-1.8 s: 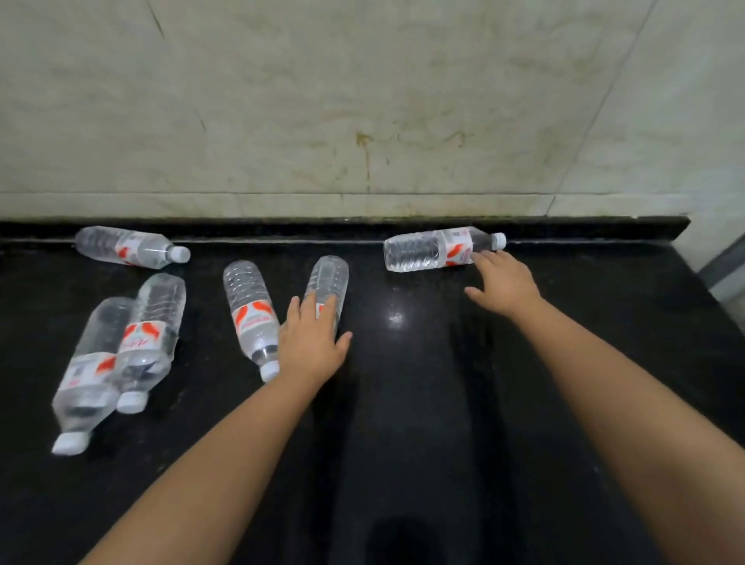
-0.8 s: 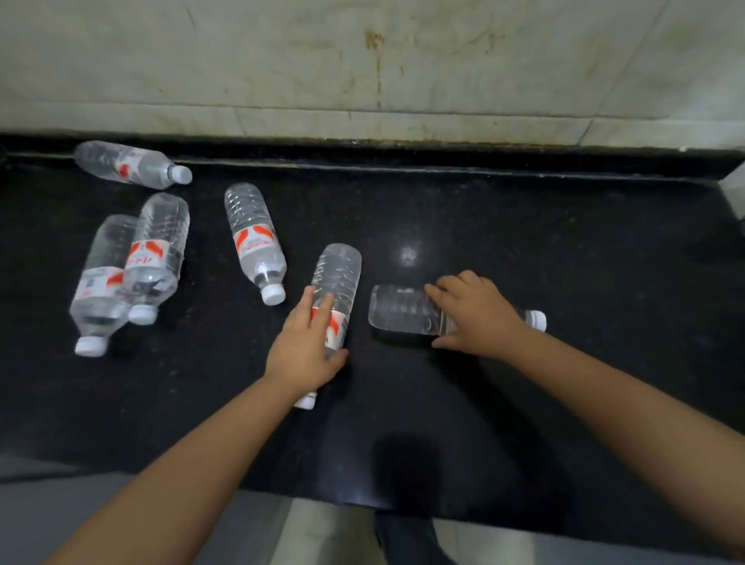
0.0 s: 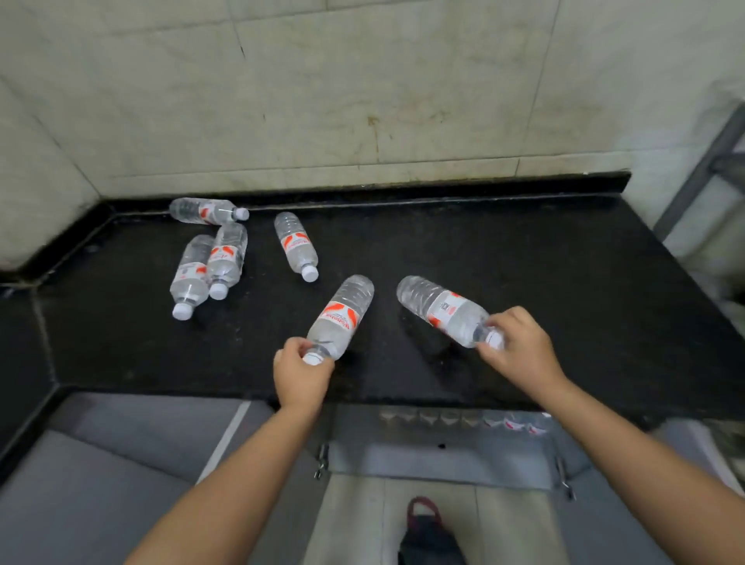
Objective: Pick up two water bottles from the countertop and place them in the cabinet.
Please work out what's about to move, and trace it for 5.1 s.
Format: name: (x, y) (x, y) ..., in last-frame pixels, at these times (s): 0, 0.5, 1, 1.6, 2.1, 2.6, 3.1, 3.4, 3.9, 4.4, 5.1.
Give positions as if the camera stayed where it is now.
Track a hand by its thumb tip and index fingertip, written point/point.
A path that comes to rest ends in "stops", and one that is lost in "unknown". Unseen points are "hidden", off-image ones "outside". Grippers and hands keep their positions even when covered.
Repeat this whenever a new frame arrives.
clear water bottle with white cap: (340, 317) outside outside (363, 480) (361, 457) (359, 459) (347, 461) (342, 463) (344, 447) (349, 417) (346, 413)
clear water bottle with white cap: (446, 311) outside outside (414, 471) (409, 460) (405, 462) (375, 457) (356, 432) (364, 423) (364, 421) (364, 414)
left hand: (327, 360)/(318, 350) (294, 520)/(287, 488) outside (354, 483)/(356, 483) (360, 443)/(351, 433) (361, 441)/(352, 423) (339, 450)/(338, 438) (330, 450)/(327, 435) (334, 429)/(336, 418) (344, 403)/(346, 387) (344, 426)/(343, 407)
right hand: (482, 348)/(488, 336) (505, 549)/(506, 529) outside/(458, 552) (416, 453)/(418, 450) (415, 431)/(417, 435) (404, 445)/(407, 430) (375, 440)/(376, 433) (357, 420)/(358, 413) (361, 405)/(357, 395) (362, 401)/(354, 388) (370, 443)/(373, 420)

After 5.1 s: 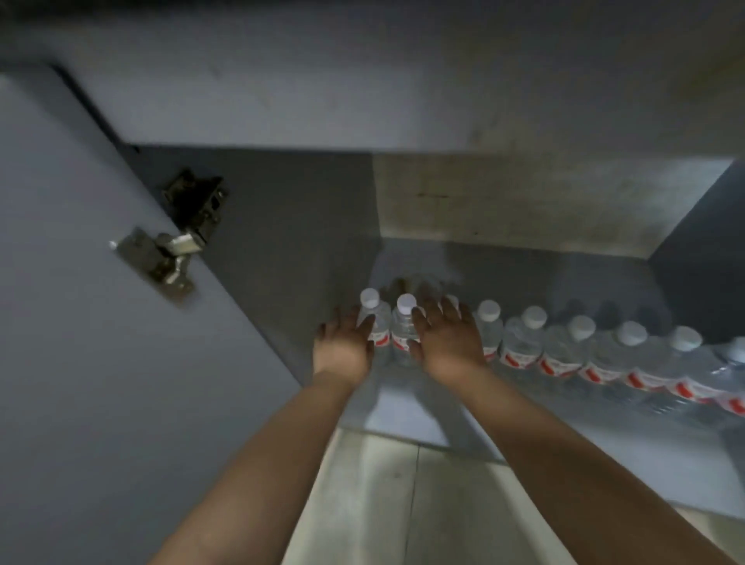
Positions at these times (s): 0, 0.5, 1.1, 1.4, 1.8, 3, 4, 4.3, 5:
clear water bottle with white cap: hidden outside outside outside outside hidden (680, 468) (694, 465) (742, 445)
right hand: (416, 378)/(425, 338) (351, 512)/(409, 461) unknown

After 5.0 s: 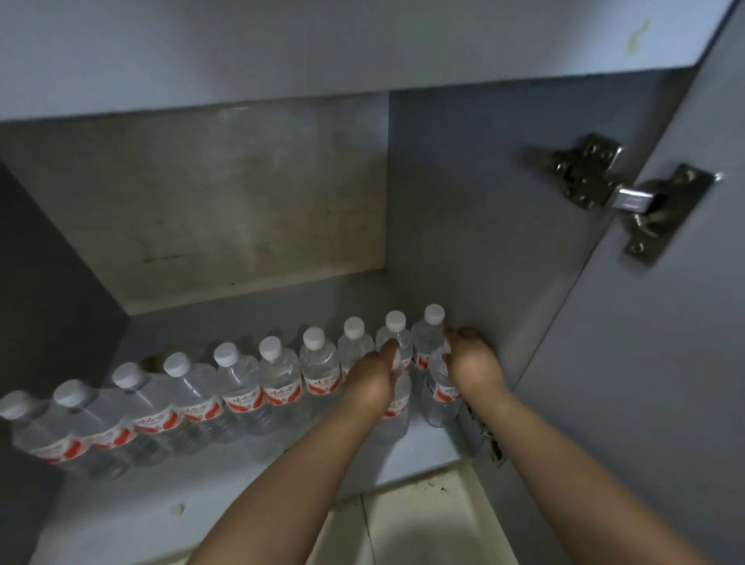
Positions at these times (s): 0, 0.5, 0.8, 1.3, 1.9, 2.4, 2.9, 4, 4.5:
clear water bottle with white cap: (393, 402) (418, 391) (413, 385) (408, 380) stops
clear water bottle with white cap: (440, 390) (445, 388) (444, 378) (450, 372) stops
left hand: (397, 362)/(394, 334) (429, 362)/(423, 331) (399, 366)/(398, 348) (162, 483)/(209, 407) unknown
right hand: (448, 346)/(445, 330) (450, 352)/(452, 328) (438, 356)/(441, 323) (294, 434)/(333, 376) unknown

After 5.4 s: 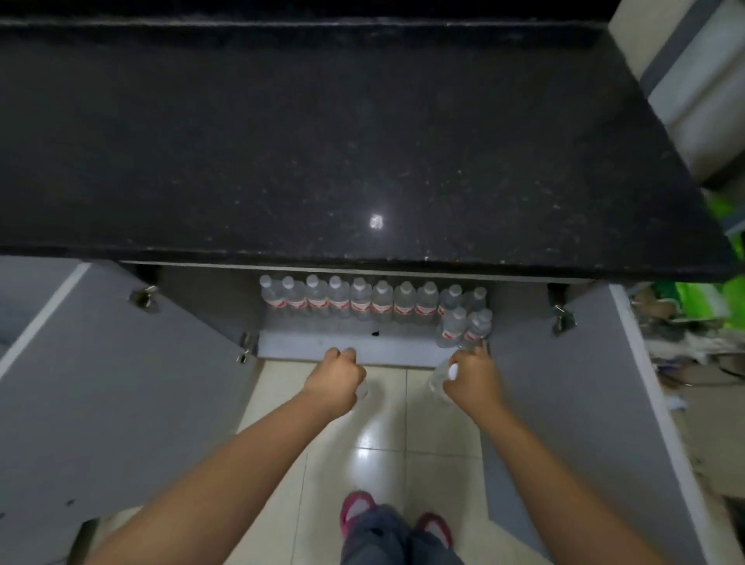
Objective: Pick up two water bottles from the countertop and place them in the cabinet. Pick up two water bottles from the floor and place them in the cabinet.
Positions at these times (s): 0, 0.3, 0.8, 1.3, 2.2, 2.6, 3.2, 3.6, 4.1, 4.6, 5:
clear water bottle with white cap: (359, 390) (376, 368) (382, 352) (381, 352) (379, 353) (379, 353) (403, 334) (408, 327) (406, 322) stops
clear water bottle with white cap: (445, 381) (428, 364) (424, 349) (423, 350) (418, 354) (414, 345) (426, 330) (429, 327) stops
left hand: (345, 386)/(347, 377) (369, 362)/(371, 358) (386, 335)/(390, 315) (383, 341)/(387, 320) (388, 336)/(380, 313) (386, 342)/(376, 323) (409, 323)/(405, 306) (416, 316)/(412, 292) (332, 395)/(326, 377) outside outside
right hand: (449, 379)/(451, 371) (437, 361)/(435, 356) (427, 332)/(434, 325) (424, 337)/(425, 324) (414, 334)/(425, 331) (413, 335)/(412, 319) (427, 316)/(428, 307) (430, 313)/(429, 297) (376, 392)/(388, 393) outside outside

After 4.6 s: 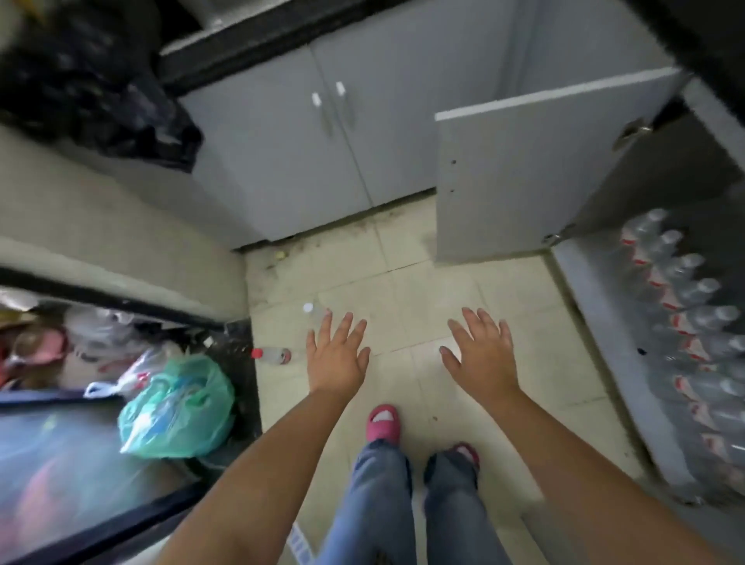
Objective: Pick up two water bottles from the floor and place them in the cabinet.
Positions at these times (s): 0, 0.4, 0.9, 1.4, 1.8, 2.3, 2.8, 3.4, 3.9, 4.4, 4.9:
clear water bottle with red cap: (272, 355) (272, 355) (272, 355) (272, 355) (280, 361) (330, 358) (448, 343) (607, 324) (631, 320) (629, 319) (634, 325)
clear water bottle with white cap: (317, 312) (317, 312) (317, 312) (317, 312) (323, 325) (393, 370) (524, 393) (632, 356) (647, 350) (653, 353) (669, 359)
left hand: (367, 342)/(361, 312) (175, 432)/(166, 413) (174, 393)/(170, 380) (255, 361)/(247, 348) (269, 365)/(268, 357) (312, 361)/(318, 351) (451, 344)/(457, 333) (620, 319)/(627, 315) (652, 310)/(685, 299) (661, 315)/(666, 304) (663, 315)/(672, 317)
right hand: (444, 353)/(453, 339) (280, 367)/(285, 338) (261, 353)/(270, 333) (300, 323)/(296, 308) (322, 329)/(319, 325) (387, 373)/(387, 365) (531, 402)/(531, 386) (649, 356)/(663, 350) (672, 341)/(678, 327) (673, 344)/(694, 342) (696, 351)/(715, 346)

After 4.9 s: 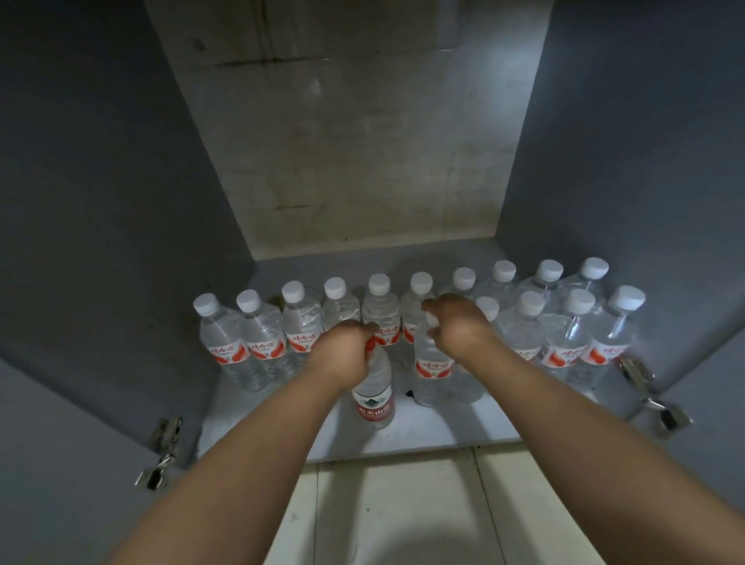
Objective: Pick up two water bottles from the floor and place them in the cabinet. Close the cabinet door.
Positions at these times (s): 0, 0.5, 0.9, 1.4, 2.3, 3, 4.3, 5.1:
clear water bottle with red cap: (372, 387) (396, 365) (397, 361) (395, 353) (395, 353) (395, 353) hidden hidden
left hand: (365, 343)/(370, 334) (391, 321)/(397, 317) (399, 318)/(400, 305) (407, 375)/(393, 328) unknown
right hand: (430, 325)/(423, 303) (431, 327)/(417, 298) (426, 325)/(417, 284) (528, 474)/(541, 423) unknown

